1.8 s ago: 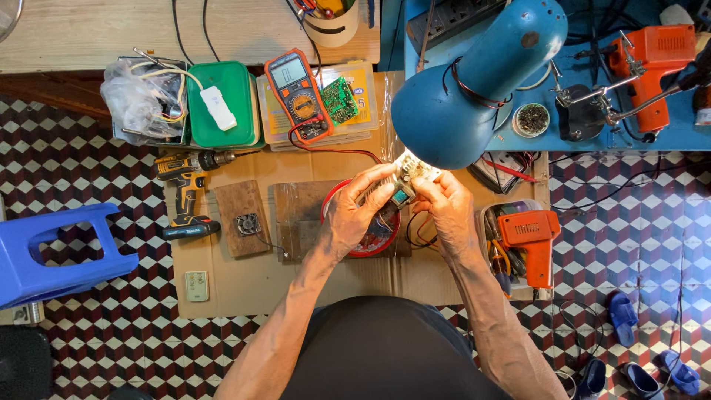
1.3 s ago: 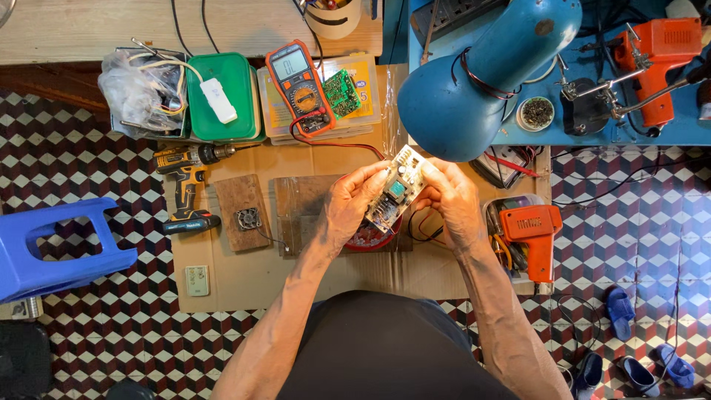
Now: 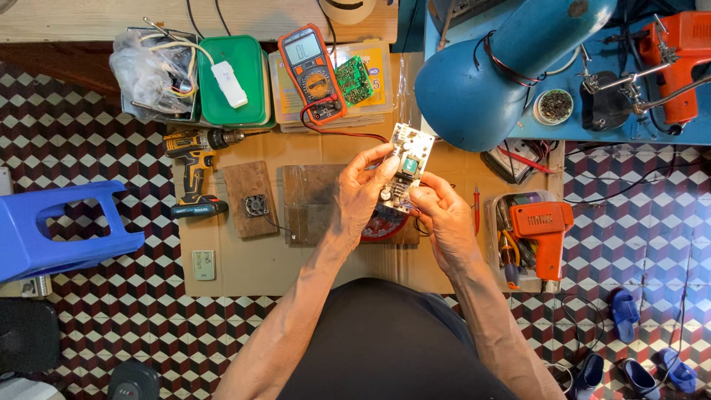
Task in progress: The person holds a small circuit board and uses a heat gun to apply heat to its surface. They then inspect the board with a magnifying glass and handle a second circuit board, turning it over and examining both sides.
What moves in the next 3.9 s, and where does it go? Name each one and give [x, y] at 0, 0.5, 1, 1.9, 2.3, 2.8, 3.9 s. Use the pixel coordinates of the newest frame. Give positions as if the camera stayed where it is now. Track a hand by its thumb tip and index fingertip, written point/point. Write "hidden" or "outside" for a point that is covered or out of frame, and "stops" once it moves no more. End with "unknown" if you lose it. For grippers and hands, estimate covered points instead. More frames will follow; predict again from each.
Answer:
circuit board with teal transformer: [407, 169] [402, 167] [393, 166] [388, 150] [379, 149] stops
left hand: [393, 163]/[392, 148] [384, 158]/[385, 147] [374, 157]/[374, 151] [379, 168]/[360, 139] [369, 164]/[364, 144] [362, 170]/[359, 145] [365, 169]/[361, 138]
right hand: [415, 191]/[412, 172] [420, 194]/[414, 173] [438, 191]/[419, 186] [410, 191]/[415, 186] [426, 182]/[428, 179] [435, 176]/[442, 161] [431, 185]/[433, 174]

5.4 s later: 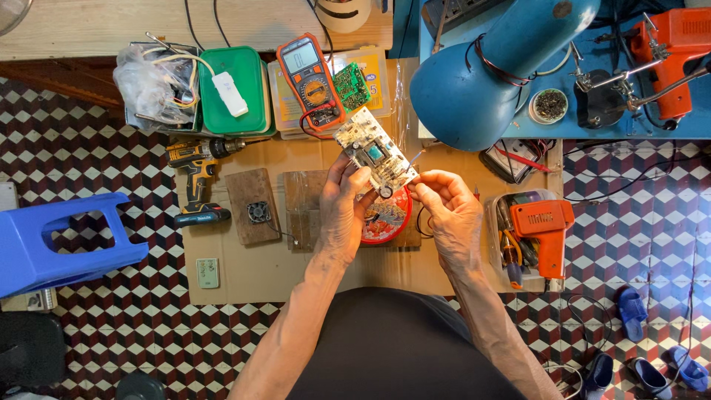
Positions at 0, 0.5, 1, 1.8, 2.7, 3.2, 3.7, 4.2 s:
circuit board with teal transformer: [377, 152] [376, 152] [386, 153] [389, 151] [379, 154] [379, 165] [386, 166] [387, 165]
left hand: [362, 172]/[356, 149] [369, 177]/[359, 150] [383, 185]/[369, 149] [392, 187]/[373, 150] [368, 171]/[360, 150] [358, 166]/[358, 149] [377, 168]/[362, 156] [393, 169]/[363, 152]
right hand: [422, 186]/[423, 174] [418, 188]/[420, 175] [418, 188]/[420, 176] [429, 182]/[425, 171] [427, 187]/[424, 184] [430, 186]/[427, 183] [440, 188]/[433, 186] [427, 190]/[424, 190]

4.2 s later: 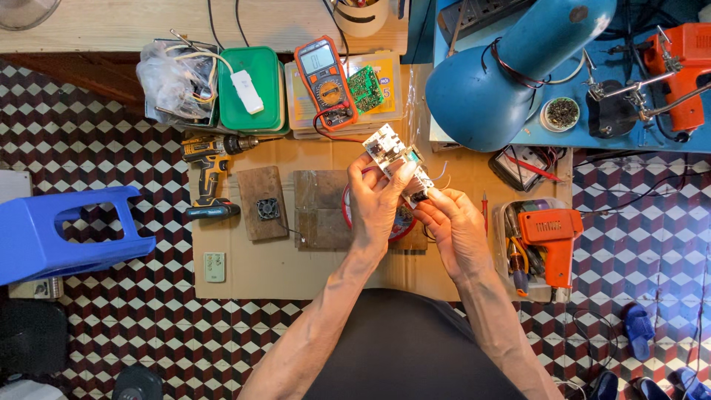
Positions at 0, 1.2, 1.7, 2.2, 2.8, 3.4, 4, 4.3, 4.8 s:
circuit board with teal transformer: [400, 164] [422, 174] [432, 177] [442, 170] [454, 173] [445, 183] [443, 183] [434, 175] [428, 170]
left hand: [407, 168]/[377, 152] [398, 154]/[420, 152] [407, 149]/[425, 157] [398, 165]/[409, 154] [425, 161]/[430, 146] [419, 156]/[423, 147] [421, 155]/[418, 149] [409, 156]/[403, 148] [398, 153]/[390, 149]
right hand: [439, 190]/[436, 191] [476, 169]/[445, 164] [475, 171]/[458, 159] [486, 168]/[471, 161] [487, 174]/[456, 179] [479, 182]/[448, 209] [475, 184]/[447, 207] [472, 182]/[446, 200] [471, 171]/[449, 201]

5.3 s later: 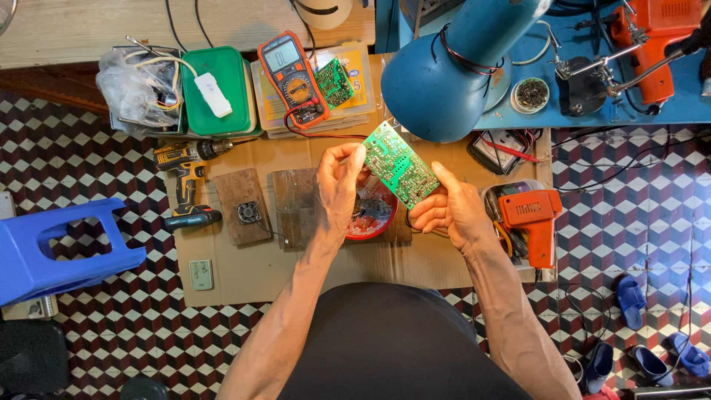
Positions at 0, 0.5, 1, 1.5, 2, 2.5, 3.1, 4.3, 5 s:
circuit board with teal transformer: [399, 164] [385, 170] [379, 171] [383, 173] [386, 174] [378, 174] [388, 187] [398, 216] [383, 227]
magnifying glass on helping-hands stand: [627, 86] [627, 86] [627, 86] [627, 86] [627, 86] [627, 86] [627, 86] [627, 86] [658, 46]
left hand: [359, 153]/[359, 151] [368, 157]/[349, 161] [358, 179]/[351, 140] [364, 184]/[349, 131] [374, 189]/[359, 140] [374, 191]/[347, 147] [398, 225]/[358, 179] [351, 194]/[376, 181] [368, 209]/[370, 191]
right hand: [441, 164]/[421, 193] [427, 168]/[412, 185] [426, 183]/[421, 172] [428, 183]/[421, 175] [429, 169]/[417, 171] [426, 160]/[415, 163] [424, 145]/[414, 146] [414, 177]/[414, 176] [649, 59]/[651, 60]

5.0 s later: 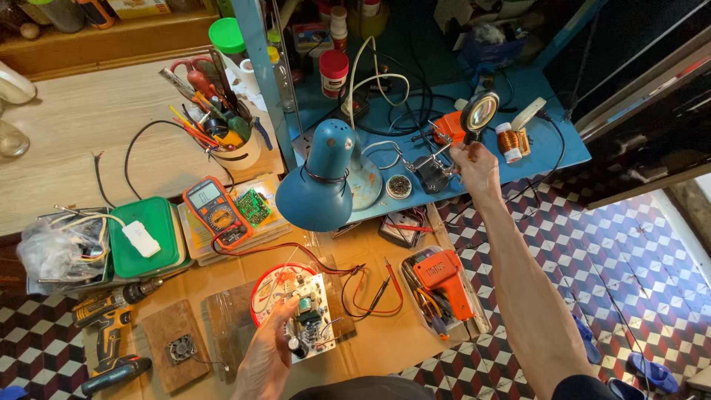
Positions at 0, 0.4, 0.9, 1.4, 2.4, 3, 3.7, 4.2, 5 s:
circuit board with teal transformer: [308, 317] [317, 310] [323, 303] [320, 317] [332, 295] [332, 288] [332, 283] [332, 289] [333, 294]
magnifying glass on helping-hands stand: [468, 140] [488, 131] [417, 271] [375, 298] [376, 284] [378, 284] [375, 288] stops
left hand: [289, 302]/[292, 287] [294, 299]/[297, 285] [304, 297]/[316, 274] [305, 301]/[322, 276] [312, 269]/[328, 264] [312, 271]/[327, 262] [311, 276]/[306, 291] [317, 277]/[318, 285] [317, 288]/[325, 279]
right hand: [454, 150]/[458, 150] [476, 141]/[469, 156] [411, 292]/[407, 294] [378, 314]/[371, 326] [373, 307]/[366, 289] [374, 307]/[367, 289] [371, 309]/[363, 291] stops

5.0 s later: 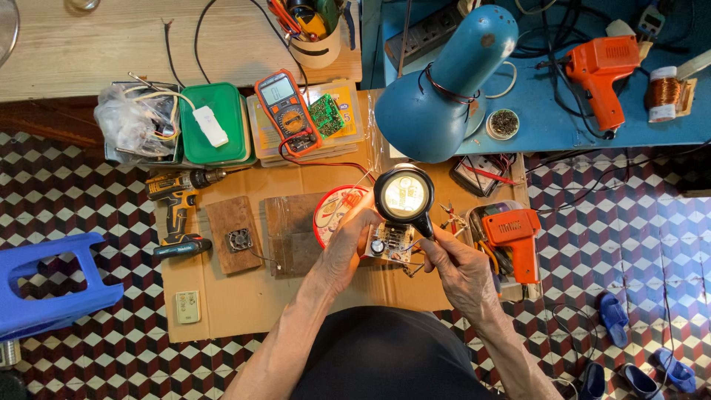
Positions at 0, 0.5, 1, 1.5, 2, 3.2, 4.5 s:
left hand: [379, 216]/[386, 208] [378, 215]/[390, 207] [378, 213]/[389, 206] [378, 208]/[391, 203] [381, 207]/[391, 202] [375, 209]/[385, 208] [368, 201]/[383, 199]

